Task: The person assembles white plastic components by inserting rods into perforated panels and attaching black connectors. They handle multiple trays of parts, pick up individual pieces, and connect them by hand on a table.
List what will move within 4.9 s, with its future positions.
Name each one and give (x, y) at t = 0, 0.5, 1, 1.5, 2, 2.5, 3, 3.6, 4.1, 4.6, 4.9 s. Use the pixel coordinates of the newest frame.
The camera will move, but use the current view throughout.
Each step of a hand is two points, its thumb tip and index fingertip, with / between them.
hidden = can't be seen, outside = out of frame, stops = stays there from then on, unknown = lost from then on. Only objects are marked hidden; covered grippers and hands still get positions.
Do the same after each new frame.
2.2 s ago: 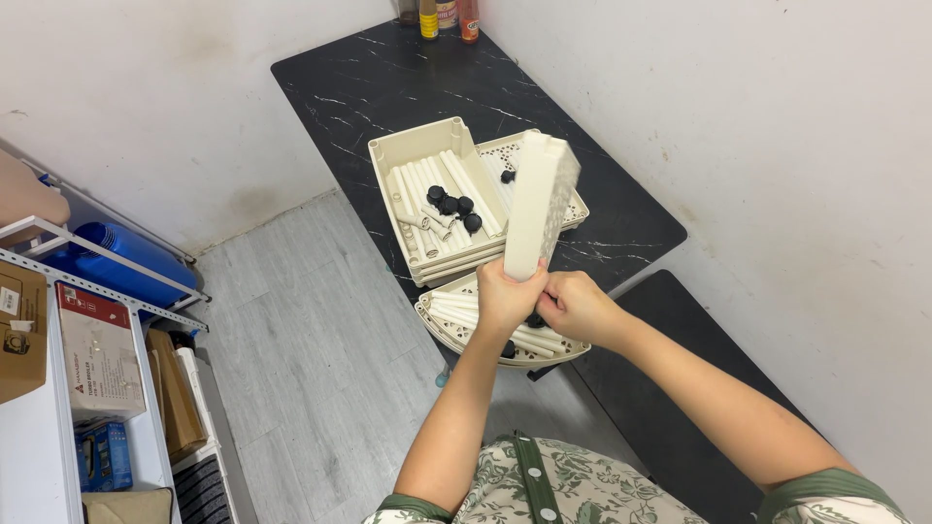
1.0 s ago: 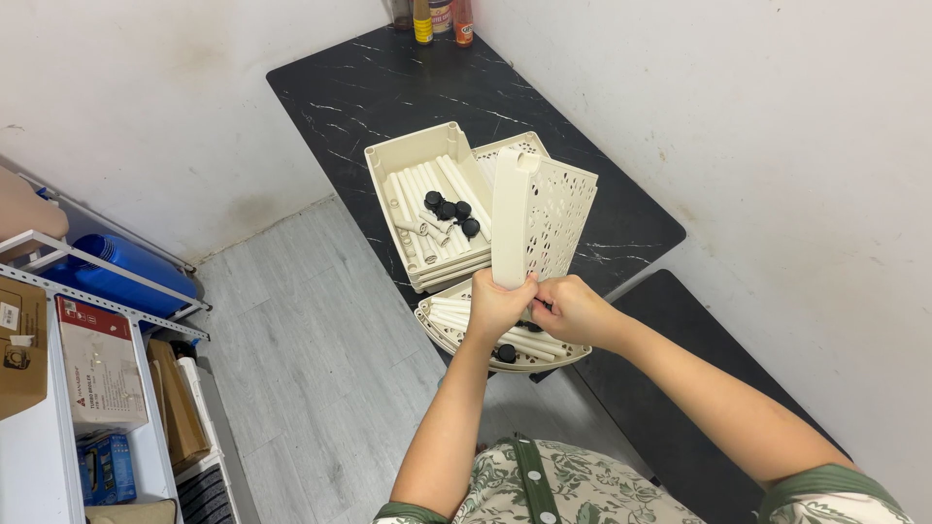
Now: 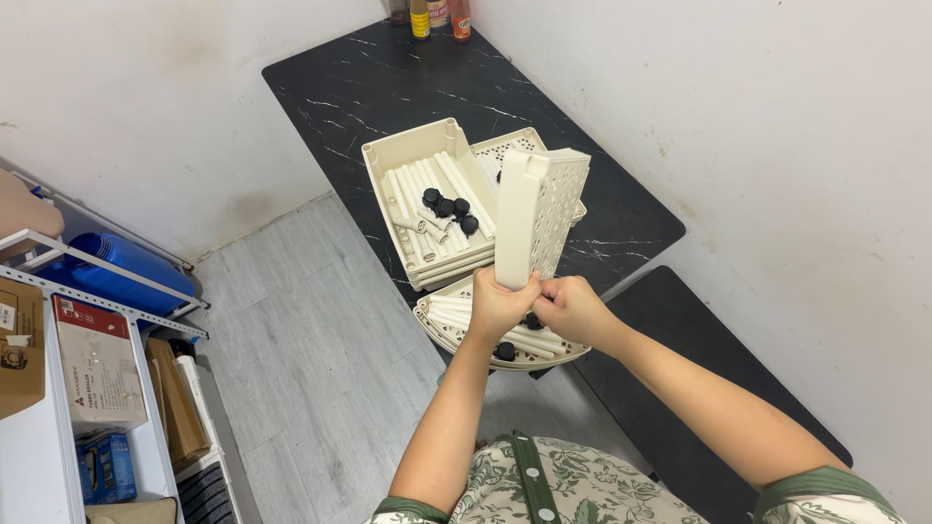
cream perforated corner tray: (540, 215) (534, 207) (467, 207) (431, 212) (430, 212) (477, 236) (532, 193) (506, 158) (501, 176) (502, 156) (518, 174)
black caster wheel: hidden hidden (559, 285) (544, 319) (531, 340) (534, 353) stops
black caster wheel: hidden hidden hidden (524, 272) (527, 279) (567, 337) (556, 363) (544, 309) (543, 313) (541, 316) (538, 320)
left hand: (537, 275)/(532, 285) (536, 265)/(532, 271) (487, 256)/(481, 249) (451, 260)/(443, 247) (448, 259)/(441, 247) (467, 270)/(462, 249) (496, 298)/(509, 265) (532, 269)/(532, 270) (533, 269)/(529, 276) (529, 271)/(526, 280) (529, 281)/(526, 286)
right hand: (533, 301)/(536, 312) (529, 293)/(535, 310) (572, 261)/(546, 264) (553, 304)/(550, 298) (524, 332)/(529, 323) (535, 271)/(543, 241) (568, 262)/(535, 253) (536, 324)/(543, 285) (528, 330)/(537, 322) (525, 321)/(528, 316) (524, 326)/(531, 326)

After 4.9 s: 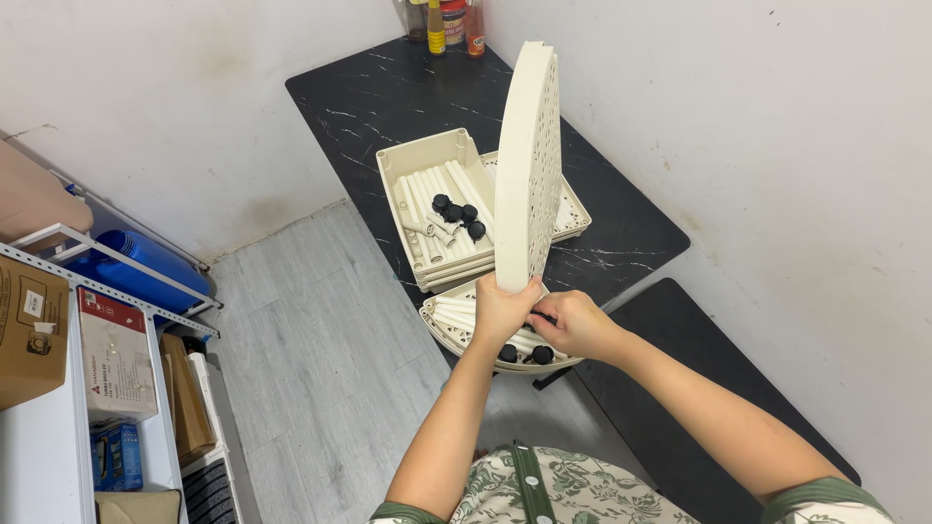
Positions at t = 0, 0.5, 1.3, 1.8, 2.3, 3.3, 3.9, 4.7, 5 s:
cream perforated corner tray: (529, 172) (528, 178) (529, 172) (534, 173) (548, 251) stops
black caster wheel: (545, 316) (546, 320) (551, 318) (554, 320) (570, 299) (577, 298) (572, 304) stops
left hand: (537, 278)/(534, 282) (534, 282)/(533, 279) (536, 282)/(535, 285) (539, 278)/(539, 279) (538, 261)/(545, 283) (542, 256)/(542, 280) (533, 262)/(535, 285) (525, 261)/(530, 281) (525, 260)/(529, 283)
right hand: (531, 321)/(537, 322) (533, 327)/(540, 327) (537, 324)/(542, 325) (538, 323)/(539, 319) (554, 301)/(557, 305) (561, 300)/(565, 294) (556, 303)/(560, 302) (553, 305)/(556, 302) (551, 306)/(553, 304)

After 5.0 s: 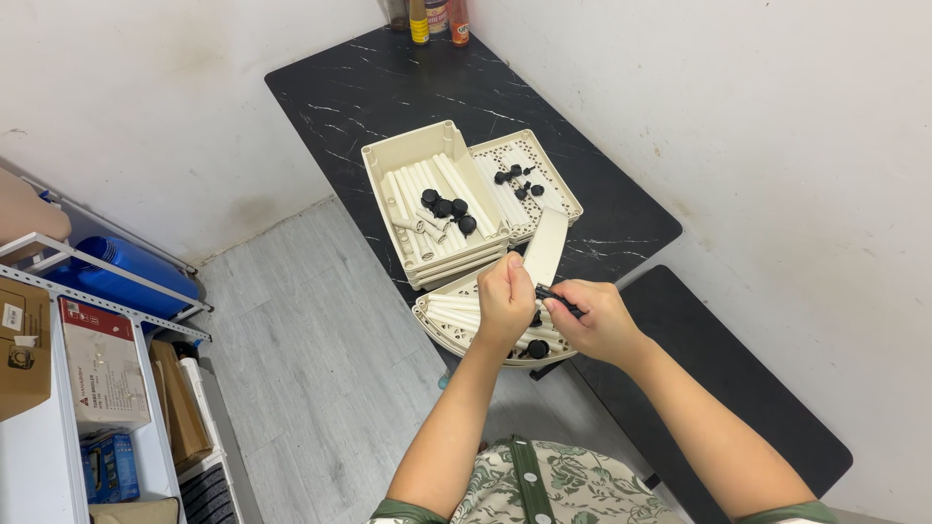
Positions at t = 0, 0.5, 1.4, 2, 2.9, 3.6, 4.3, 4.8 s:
cream perforated corner tray: (543, 250) (517, 235) (460, 227) (484, 226) (574, 232) (576, 246) (605, 260) (525, 268)
black caster wheel: (561, 301) (563, 298) (523, 311) (518, 316) (518, 316) (518, 316) (518, 316) hidden
stack of corner trays holding rods and casters: (473, 316) (473, 316) (473, 316) (473, 316) (473, 316) (475, 284) (474, 278) (465, 291)
left hand: (516, 260)/(521, 283) (483, 253)/(497, 270) (404, 253)/(430, 244) (456, 268)/(468, 272) (490, 287)/(490, 271) (431, 286)/(409, 286) (470, 319)/(470, 330) (464, 322)/(454, 325)
right hand: (545, 305)/(546, 303) (554, 300)/(555, 309) (517, 313)/(519, 305) (547, 270)/(538, 264) (595, 285)/(599, 262) (652, 297)/(643, 289) (666, 326)/(665, 314) (593, 306)/(590, 295)

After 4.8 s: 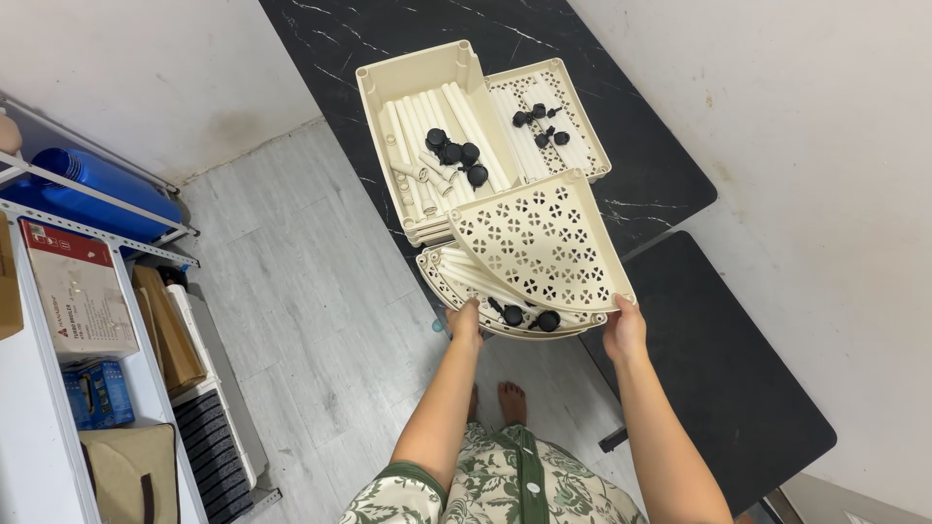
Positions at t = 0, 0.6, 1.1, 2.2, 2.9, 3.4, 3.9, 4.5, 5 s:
cream perforated corner tray: (546, 245) (549, 244) (556, 247) (621, 274) (600, 282) (543, 348) (547, 346) (542, 365) (552, 374)
black caster wheel: (548, 320) (548, 320) (552, 321) (484, 338) (504, 354) (536, 327) (539, 322) (535, 346) (567, 352)
black caster wheel: hidden hidden hidden (479, 310) (501, 324) (528, 298) (538, 295) (538, 320) (582, 333)
stack of corner trays holding rods and casters: (495, 291) (494, 290) (499, 291) (471, 292) (493, 304) (517, 286) (522, 278) (525, 301) (578, 315)
left hand: (476, 298)/(464, 300) (478, 293)/(468, 293) (485, 300)/(468, 303) (428, 318)/(411, 303) (445, 329)/(427, 307) (475, 316)/(455, 301) (483, 303)/(452, 306) (495, 325)/(460, 312) (543, 319)/(504, 301)
right hand: (619, 293)/(616, 279) (619, 299)/(612, 286) (628, 299)/(622, 285) (675, 330)/(678, 316) (645, 333)/(646, 320) (591, 310)/(568, 310) (615, 299)/(574, 302) (582, 329)/(578, 305) (614, 361)/(596, 346)

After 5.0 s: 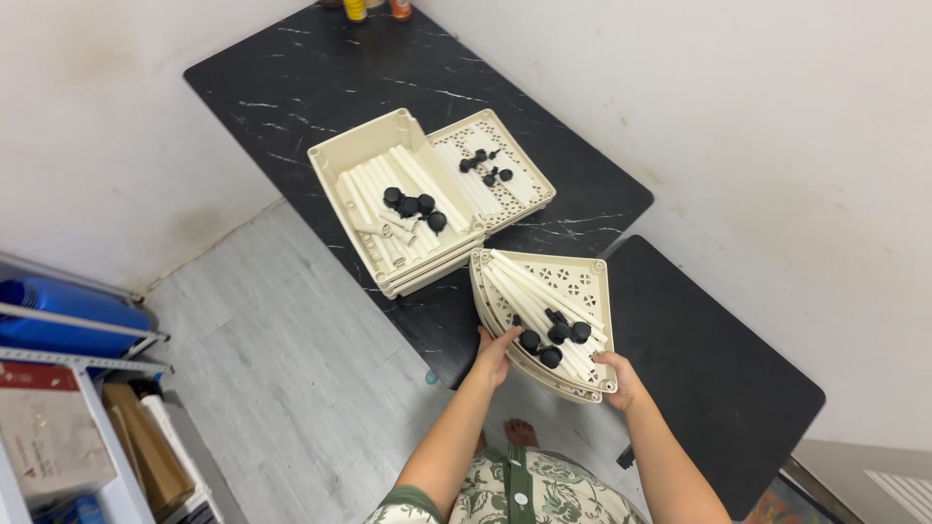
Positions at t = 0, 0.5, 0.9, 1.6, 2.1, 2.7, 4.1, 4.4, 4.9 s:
cream perforated corner tray: (539, 378) (564, 344) (573, 290) (556, 197) (553, 196) (564, 208) stops
black caster wheel: (550, 355) (581, 322) (590, 272) (564, 187) (560, 186) (584, 184) stops
black caster wheel: (558, 333) (601, 304) (610, 256) (588, 177) (585, 176) (608, 175) stops
stack of corner trays holding rods and casters: (549, 316) (598, 288) (611, 240) (598, 161) (594, 159) (614, 164) stops
stack of rectangular bins holding rods and casters: (395, 201) (395, 201) (395, 201) (395, 201) (395, 201) (395, 201) (423, 228) (441, 253) (444, 276)
empty cream rectangular bin: (434, 278) (434, 278) (434, 278) (434, 278) (434, 278) (434, 278) (458, 306) (471, 335) (473, 359)
left hand: (520, 328)/(483, 319) (563, 297)/(528, 281) (576, 271)/(545, 253) (572, 244)/(541, 228) (566, 243)/(549, 228) (482, 271)/(478, 252) (420, 306)/(387, 291) (426, 316)/(392, 301) (414, 342)/(397, 307)
right hand: (593, 354)/(576, 344) (624, 342)/(610, 327) (631, 295)/(621, 284) (593, 217)/(601, 215) (598, 216)/(604, 216) (571, 243)/(578, 224) (500, 290)/(486, 276) (517, 316)/(502, 306) (527, 304)/(524, 298)

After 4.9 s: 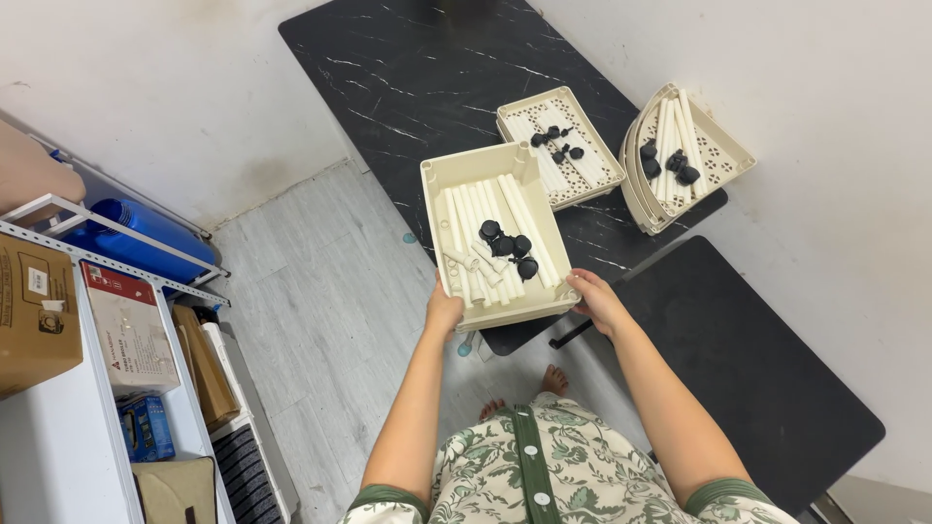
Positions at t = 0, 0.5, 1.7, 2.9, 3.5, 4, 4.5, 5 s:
stack of rectangular bins holding rods and casters: (497, 236) (497, 259) (543, 255) (534, 237) (542, 231) (536, 214) (527, 200) (531, 201)
empty cream rectangular bin: (513, 319) (496, 348) (512, 343) (565, 298) (570, 296) (561, 292) (567, 289) (651, 305)
left hand: (459, 295)/(447, 261) (441, 319)/(444, 286) (447, 267)/(410, 272) (472, 294)/(464, 279) (474, 287)/(459, 260) (471, 277)/(454, 250) (467, 275)/(450, 245) (479, 271)/(456, 247)
right hand: (570, 276)/(567, 273) (560, 300)/(562, 300) (576, 314)/(585, 309) (605, 254)/(610, 236) (614, 250)/(626, 233) (611, 258)/(627, 249) (630, 259)/(636, 273) (743, 277)/(756, 297)

